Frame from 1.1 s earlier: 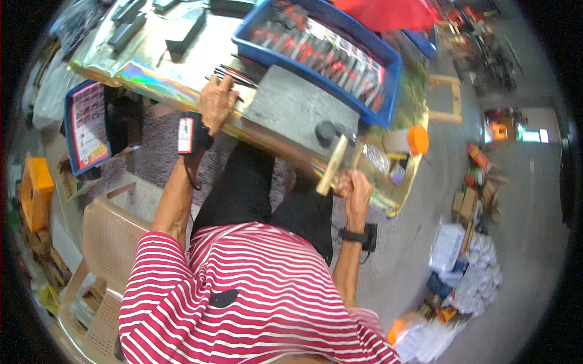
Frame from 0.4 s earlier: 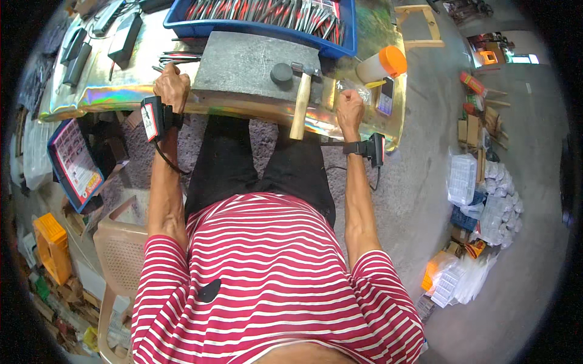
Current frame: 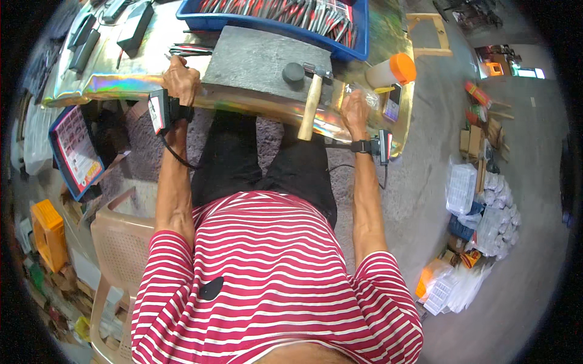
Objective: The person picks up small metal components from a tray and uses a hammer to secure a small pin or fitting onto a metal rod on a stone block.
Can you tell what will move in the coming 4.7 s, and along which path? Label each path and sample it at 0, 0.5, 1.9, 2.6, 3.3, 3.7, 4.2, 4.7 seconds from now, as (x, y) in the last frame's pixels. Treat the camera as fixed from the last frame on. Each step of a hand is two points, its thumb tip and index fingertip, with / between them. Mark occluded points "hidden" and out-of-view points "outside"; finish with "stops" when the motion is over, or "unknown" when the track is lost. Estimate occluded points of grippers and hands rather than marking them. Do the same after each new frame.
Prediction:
red and black metal rod: hidden hidden (277, 83) (273, 79) (277, 62) (289, 55) (287, 53) (285, 51)
small metal pin fitting: hidden hidden (310, 96) (306, 101) (291, 92) hidden hidden hidden
left hand: (190, 68)/(183, 62) (189, 72)/(174, 67) (284, 85)/(290, 80) (295, 91)/(295, 86) (291, 73)/(290, 71) (299, 67)/(298, 66) stops
right hand: (347, 95)/(351, 97) (358, 98)/(358, 104) (322, 92)/(320, 92) (314, 102)/(315, 102) (299, 92)/(294, 82) (329, 116)/(327, 110) (311, 111)/(308, 117) (304, 109)/(300, 117)

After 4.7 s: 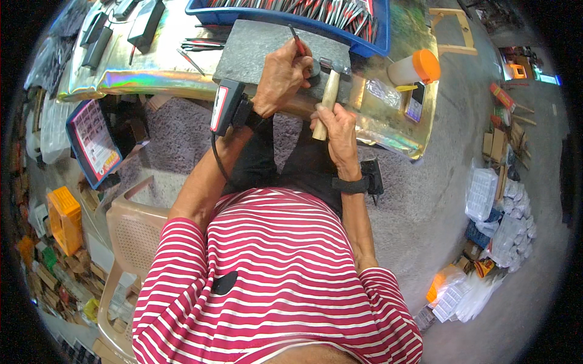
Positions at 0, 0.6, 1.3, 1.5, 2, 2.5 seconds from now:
wooden-handled hammer: (330, 95) (329, 94) (357, 79) (363, 68) (413, 58) (370, 77)
red and black metal rod: (300, 45) (318, 54) (330, 57) (331, 59) stops
left hand: (311, 59)/(310, 57) (310, 68)/(317, 61) (319, 69)/(324, 62) stops
right hand: (320, 106)/(317, 114) (329, 104)/(323, 107) (380, 105)/(383, 99) (389, 106)/(393, 97) (413, 105)/(417, 103) (380, 102)/(379, 110)

